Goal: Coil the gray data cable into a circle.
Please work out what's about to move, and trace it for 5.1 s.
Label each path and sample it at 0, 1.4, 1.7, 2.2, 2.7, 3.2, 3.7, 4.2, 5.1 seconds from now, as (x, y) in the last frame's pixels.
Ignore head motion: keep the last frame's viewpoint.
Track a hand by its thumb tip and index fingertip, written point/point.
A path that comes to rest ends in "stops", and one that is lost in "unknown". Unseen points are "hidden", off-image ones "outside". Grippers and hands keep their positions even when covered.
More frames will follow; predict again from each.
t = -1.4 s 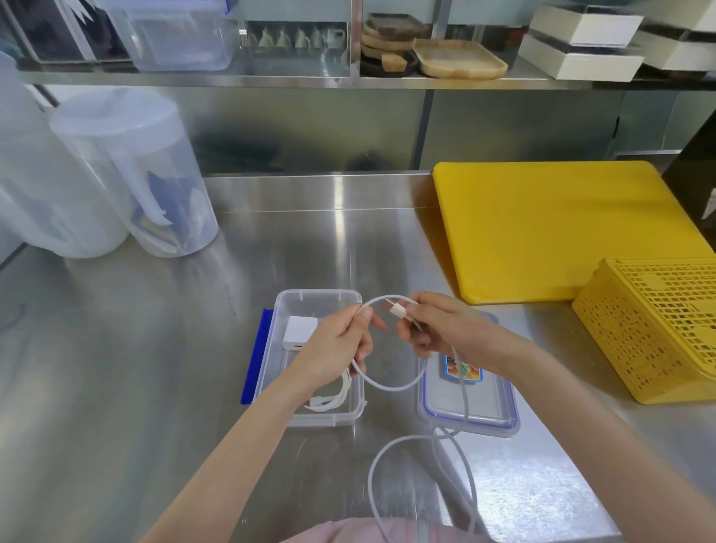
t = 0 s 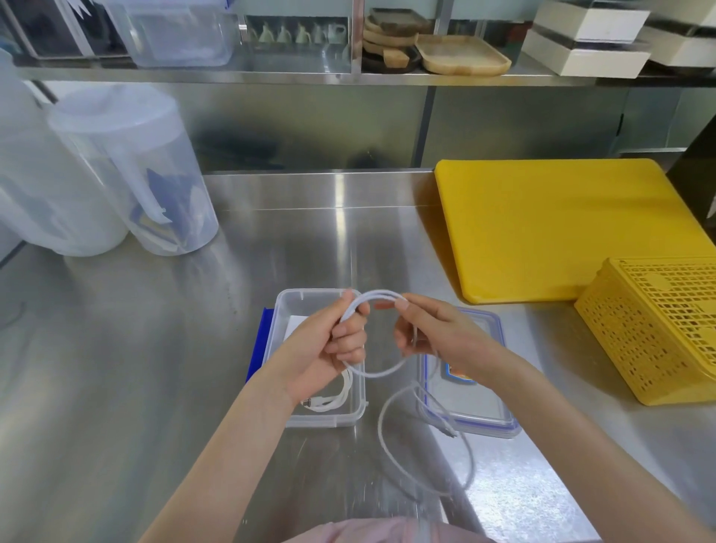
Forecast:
gray data cable: (394, 364) (351, 248) (352, 270) (378, 292) (370, 283) (346, 291) (358, 299) (365, 336) (353, 300)
left hand: (352, 286)/(367, 311) (292, 213)/(306, 225) (340, 245)/(356, 252) (390, 291)/(389, 317) (341, 277)/(351, 283) (300, 259)/(325, 279) (317, 265)/(311, 288) (341, 287)/(343, 312) (318, 262)/(299, 286)
right hand: (393, 300)/(376, 312) (388, 338)/(388, 353) (389, 351)/(384, 362) (389, 313)/(406, 317) (417, 242)/(427, 258) (449, 283)/(445, 309) (431, 303)/(437, 293) (362, 275)/(356, 274) (419, 291)/(411, 308)

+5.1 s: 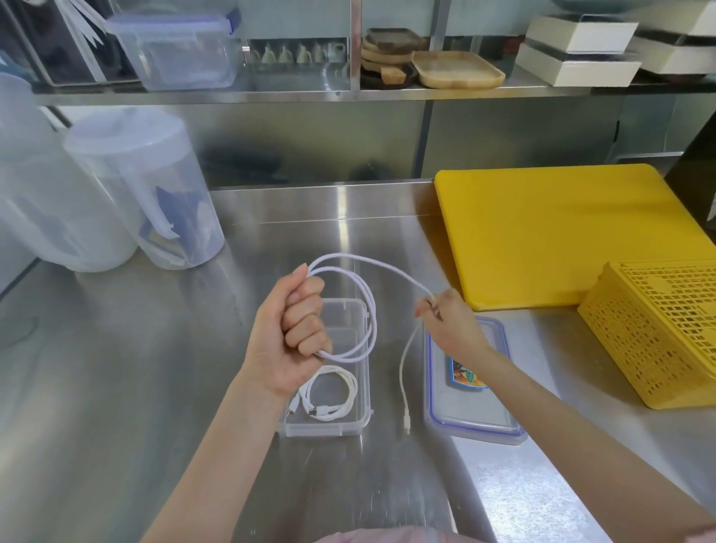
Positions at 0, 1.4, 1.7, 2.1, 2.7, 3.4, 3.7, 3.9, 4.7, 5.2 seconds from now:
gray data cable: (356, 308) (371, 309) (356, 305) (303, 283) (332, 301) (348, 293) (360, 287) (370, 294) (363, 298) (355, 289)
left hand: (321, 271)/(302, 295) (321, 282)/(308, 320) (312, 273)/(298, 312) (255, 248)/(246, 285) (300, 259)/(288, 294) (310, 260)/(304, 303) (327, 279)/(358, 304) (330, 295)/(361, 289) (331, 256)/(329, 289) (319, 249)/(320, 278)
right hand: (420, 298)/(412, 315) (367, 297)/(376, 333) (365, 339)/(347, 347) (429, 310)/(417, 321) (401, 347)/(384, 290) (350, 299)/(336, 317) (385, 269)/(371, 288) (394, 271)/(385, 292) (368, 312)/(368, 323) (390, 357)/(394, 369)

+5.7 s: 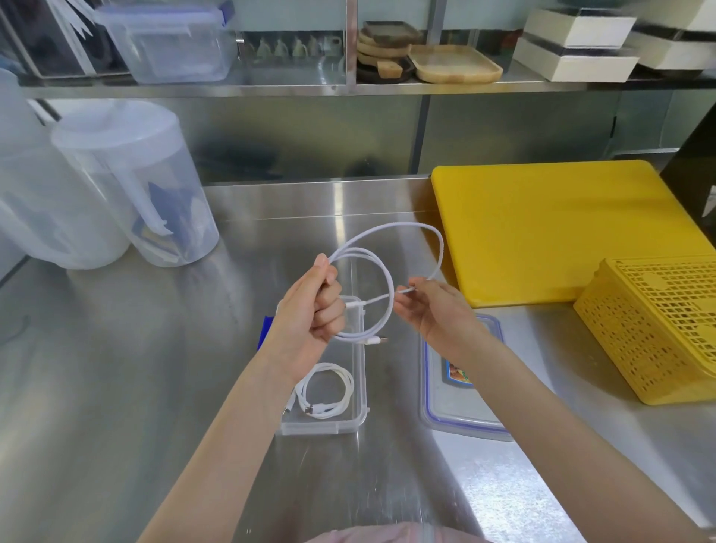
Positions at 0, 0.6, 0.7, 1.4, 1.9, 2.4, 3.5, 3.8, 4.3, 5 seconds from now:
gray data cable: (369, 287) (360, 282) (361, 282) (306, 269) (318, 265) (349, 276) (372, 327) (367, 329) (352, 312) (362, 307)
left hand: (322, 255)/(326, 285) (320, 256)/(323, 288) (317, 255)/(322, 287) (253, 243)/(267, 266) (268, 248)/(289, 266) (303, 263)/(325, 286) (339, 289)/(371, 318) (346, 287)/(364, 317) (320, 271)/(334, 294) (325, 272)/(338, 296)
right hand: (410, 282)/(403, 284) (361, 287)/(345, 310) (350, 320)/(347, 308) (450, 274)/(429, 276) (348, 368)/(345, 373) (347, 313)/(341, 312) (412, 303)/(387, 308) (411, 291)/(388, 283) (412, 289)/(417, 307) (382, 283)/(385, 313)

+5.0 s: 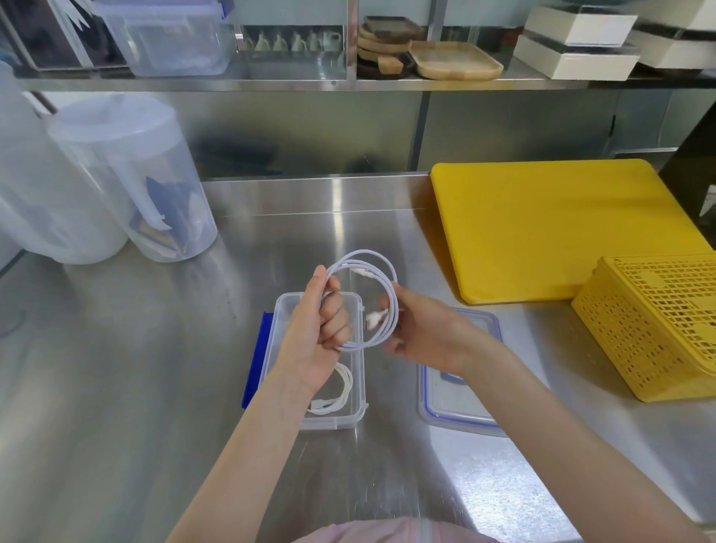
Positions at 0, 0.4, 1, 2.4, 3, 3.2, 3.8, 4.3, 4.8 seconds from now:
gray data cable: (361, 302) (362, 295) (318, 282) (363, 297) (368, 344) (363, 338) (362, 322) stops
left hand: (325, 267)/(338, 292) (319, 263)/(340, 286) (270, 256)/(297, 274) (334, 290)/(350, 302) (369, 298)/(371, 339) (357, 287)/(359, 329) (336, 278)/(345, 310) (337, 284)/(354, 315) (332, 288)/(350, 318)
right hand: (382, 279)/(385, 309) (351, 324)/(366, 311) (394, 313)/(380, 330) (383, 307)/(384, 329) (384, 323)/(389, 329) (383, 321)/(386, 321) (376, 318)/(385, 307) (379, 320)/(380, 309) (377, 321)/(372, 309)

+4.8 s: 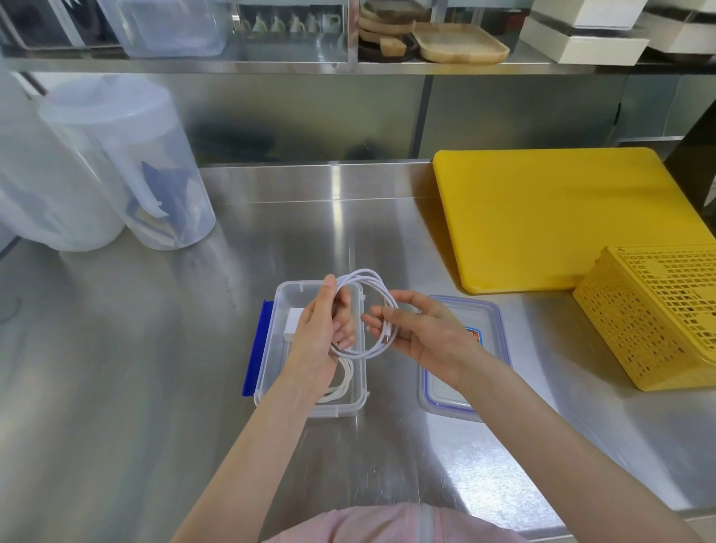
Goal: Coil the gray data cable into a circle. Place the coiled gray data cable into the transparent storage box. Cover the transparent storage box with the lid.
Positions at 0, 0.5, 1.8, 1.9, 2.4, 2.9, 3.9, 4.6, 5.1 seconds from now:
gray data cable: (362, 315) (359, 311) (343, 331) (337, 338) (313, 356) (318, 369) (330, 367) stops
left hand: (334, 276)/(352, 306) (326, 274)/(346, 302) (314, 307)/(333, 316) (309, 319)/(325, 324) (284, 345)/(289, 335) (288, 358)/(290, 356) (392, 340)/(387, 302) (439, 382)/(420, 343) (427, 362)/(425, 336)
right hand: (379, 309)/(374, 298) (379, 305)/(380, 301) (364, 331)/(363, 324) (360, 335)/(361, 320) (339, 349)/(332, 328) (353, 356)/(340, 345) (426, 355)/(430, 316) (478, 373)/(489, 352) (505, 359)/(493, 349)

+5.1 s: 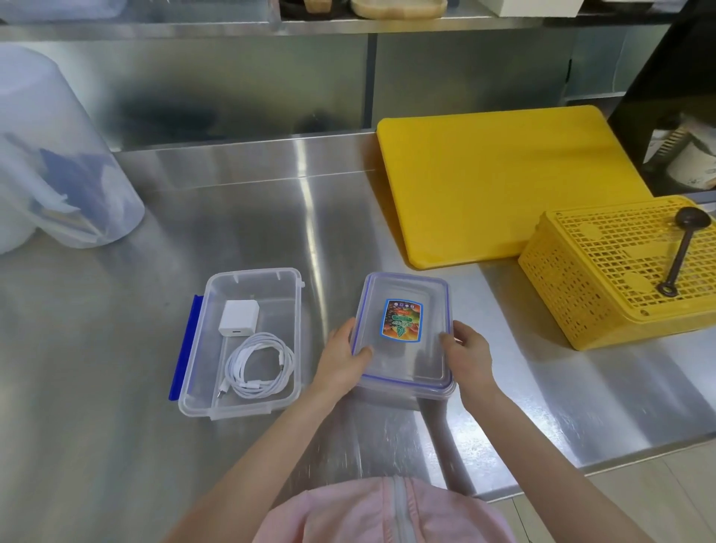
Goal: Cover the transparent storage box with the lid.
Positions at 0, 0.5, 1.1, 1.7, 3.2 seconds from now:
clear blue-rimmed lid with colorful sticker: (403, 333) (336, 313) (245, 341) (262, 337) (269, 320)
left hand: (368, 345)/(367, 318) (284, 319)/(285, 297) (190, 361)/(192, 339) (210, 359)/(215, 335) (224, 336)/(210, 327)
right hand: (444, 334)/(434, 325) (377, 311)/(370, 297) (286, 341)/(281, 324) (302, 328)/(301, 314) (304, 311)/(311, 298)

